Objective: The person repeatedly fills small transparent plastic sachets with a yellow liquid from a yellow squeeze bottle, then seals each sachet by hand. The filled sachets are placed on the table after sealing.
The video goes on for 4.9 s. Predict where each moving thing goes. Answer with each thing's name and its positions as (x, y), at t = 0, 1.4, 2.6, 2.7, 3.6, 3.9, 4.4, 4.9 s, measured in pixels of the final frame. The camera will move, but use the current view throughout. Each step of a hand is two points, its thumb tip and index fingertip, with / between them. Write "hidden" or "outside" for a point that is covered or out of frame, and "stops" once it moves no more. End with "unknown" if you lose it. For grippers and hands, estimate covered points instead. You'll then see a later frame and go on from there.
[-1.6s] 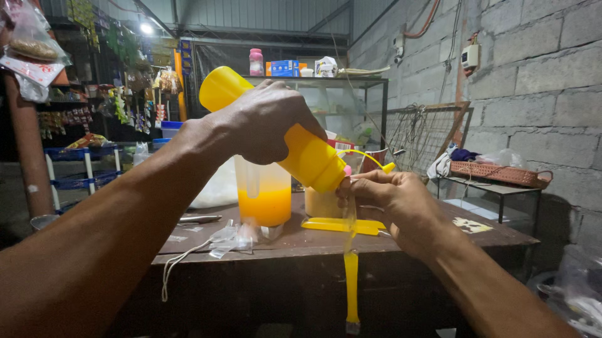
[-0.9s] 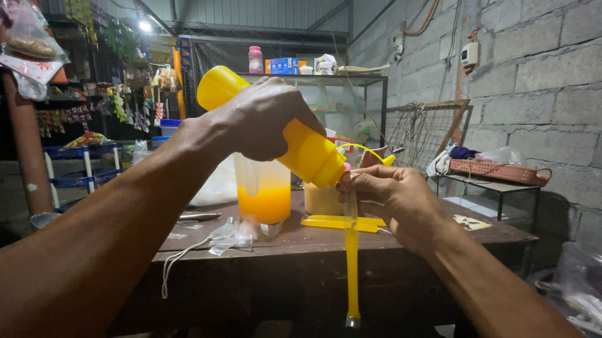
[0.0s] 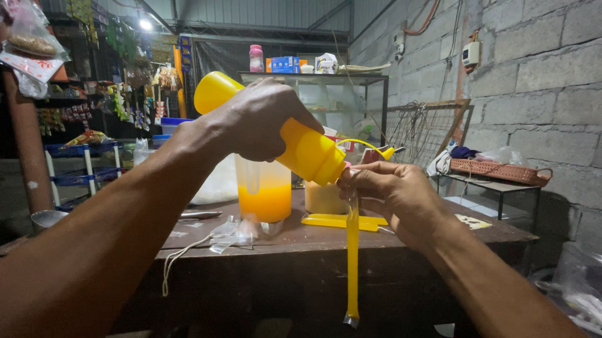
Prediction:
yellow squeeze bottle: (274, 130) (286, 171) (282, 178) stops
clear plastic sachet: (353, 253) (344, 227) (344, 245) (350, 247) (341, 248) (351, 243) stops
left hand: (273, 141)/(320, 130) (297, 167)/(288, 143) (349, 146)/(350, 156) (350, 142)/(353, 156) (352, 150)/(363, 160) (368, 205)/(342, 174) (350, 180)/(371, 190) (347, 193)/(368, 198)
right hand: (356, 177)/(348, 179) (354, 145)/(348, 142) (366, 173)/(346, 186) (363, 171)/(342, 192) (360, 172)/(333, 187) (367, 163)/(345, 172) (373, 148)/(354, 163) (378, 151)/(356, 165)

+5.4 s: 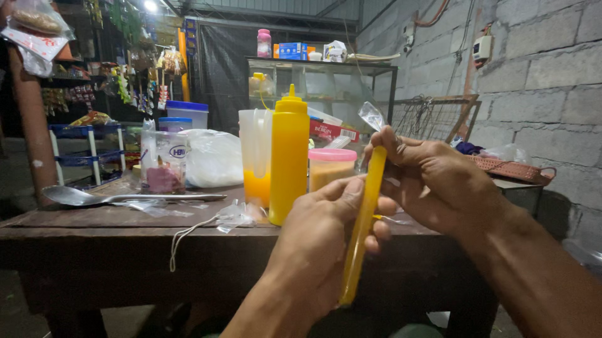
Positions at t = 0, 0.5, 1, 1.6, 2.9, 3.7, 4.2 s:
clear plastic sachet: (363, 222) (364, 224) (363, 215) (369, 217) (372, 229) (344, 232) (359, 222)
left hand: (362, 173)/(387, 179) (362, 181)/(384, 184) (359, 183)/(374, 183) (359, 179)/(357, 176) (357, 147)/(358, 173) (373, 136)/(383, 150) (378, 120)/(385, 140)
right hand: (389, 135)/(372, 147) (392, 142)/(378, 152) (396, 146)/(375, 147) (385, 133)/(362, 149) (373, 172)/(368, 171) (368, 165)/(363, 172) (366, 163)/(357, 157)

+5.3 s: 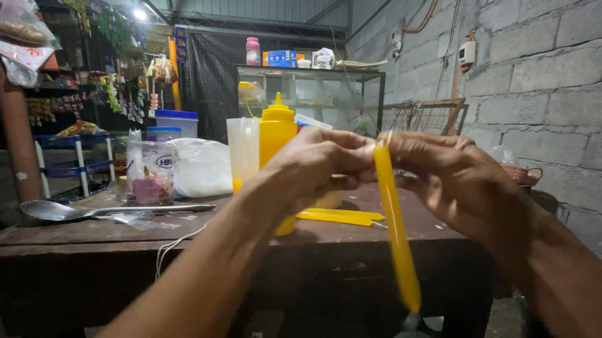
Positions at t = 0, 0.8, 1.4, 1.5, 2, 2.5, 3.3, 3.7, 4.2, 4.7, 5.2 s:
clear plastic sachet: (396, 228) (353, 200) (340, 200) (341, 200) (339, 201) (342, 208) (342, 198) (342, 197) (341, 199) (341, 196) (341, 182)
left hand: (376, 150)/(383, 155) (364, 154)/(349, 130) (354, 155)/(345, 137) (345, 157)/(332, 136) (345, 154)/(328, 133) (359, 157)/(339, 140) (346, 145)/(347, 143) (350, 153)/(343, 156) (347, 137)/(343, 145) (339, 125)/(344, 135) (344, 108)/(346, 121)
right hand: (405, 151)/(385, 154) (369, 156)/(365, 150) (363, 158)/(356, 161) (367, 155)/(358, 158) (354, 161)/(347, 157) (363, 151)/(348, 165) (363, 152)/(351, 160) (360, 152)/(358, 150) (350, 154)/(346, 156) (347, 155)/(344, 156) (347, 143)/(337, 142)

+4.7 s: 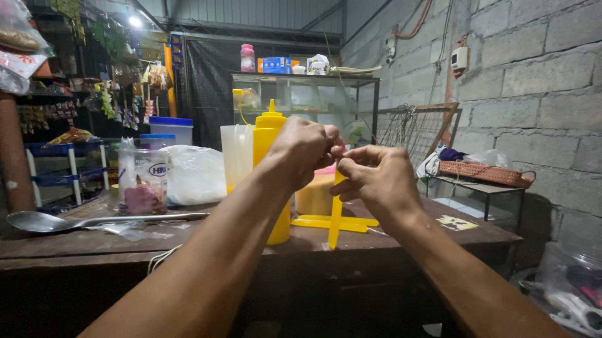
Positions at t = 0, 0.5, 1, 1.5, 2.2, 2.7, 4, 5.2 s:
clear plastic sachet: (336, 207) (336, 193) (356, 219) (339, 217) stops
clear plastic sachet: hidden hidden hidden (217, 194) (321, 157) (342, 167) (343, 204) (359, 251)
left hand: (334, 132)/(339, 142) (338, 115)/(340, 129) (229, 164)/(230, 164) (211, 167)/(212, 163) (320, 143)/(322, 152) (331, 168)/(324, 189) (299, 162)/(297, 181) (338, 165)/(338, 169)
right hand: (342, 162)/(339, 163) (342, 151)/(332, 149) (391, 203)/(387, 207) (384, 212)/(397, 196) (344, 144)/(328, 149) (380, 136)/(362, 138) (404, 208)/(418, 195) (340, 181)/(332, 196)

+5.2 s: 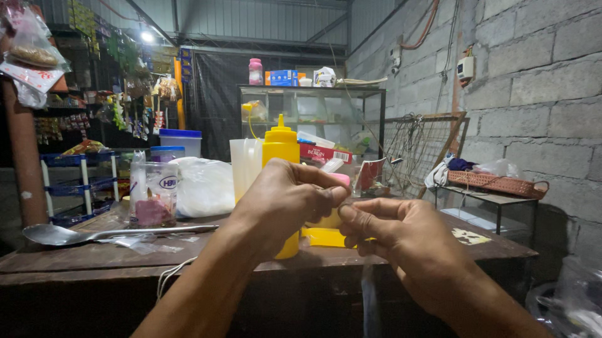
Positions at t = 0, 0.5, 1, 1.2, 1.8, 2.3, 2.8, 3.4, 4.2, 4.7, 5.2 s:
yellow squeeze bottle: (280, 191) (280, 191) (281, 194) (284, 193) (325, 185) (308, 188) (303, 191) (303, 176) (297, 155) (294, 153) (295, 149)
clear plastic sachet: (367, 277) (361, 283) (368, 273) (356, 270) (401, 271) (414, 274) (408, 276) (408, 268) (392, 273) (381, 275) (381, 278)
left hand: (344, 189)/(344, 192) (313, 170)/(306, 182) (311, 187)/(256, 166) (307, 192)/(263, 169) (323, 206)/(330, 156) (312, 208)/(341, 157) (306, 211)/(345, 165) (299, 193)/(351, 164) (295, 180)/(345, 153) (290, 173)/(342, 148) (289, 167)/(342, 149)
right hand: (346, 205)/(339, 218) (351, 224)/(343, 216) (375, 197)/(364, 203) (376, 195)/(369, 202) (404, 204)/(399, 200) (404, 204)/(404, 198) (400, 203)/(397, 206) (387, 202)/(385, 207) (386, 199)/(379, 201) stops

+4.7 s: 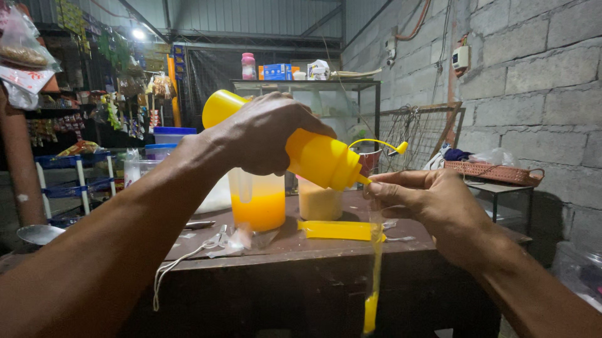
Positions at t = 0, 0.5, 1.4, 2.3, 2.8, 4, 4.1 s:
yellow squeeze bottle: (285, 141) (286, 137) (292, 133) (292, 131) (291, 130) (287, 132) (285, 135)
left hand: (282, 162)/(334, 136) (281, 156)/(334, 136) (287, 151)/(342, 139) (288, 150)/(341, 138) (288, 148)/(340, 136) (283, 150)/(334, 131) (283, 155)/(330, 129)
right hand: (378, 186)/(372, 186) (376, 185)/(370, 186) (368, 191)/(369, 184) (369, 188)/(368, 184) (371, 187)/(368, 182) (375, 183)/(369, 175) (376, 180)/(369, 172)

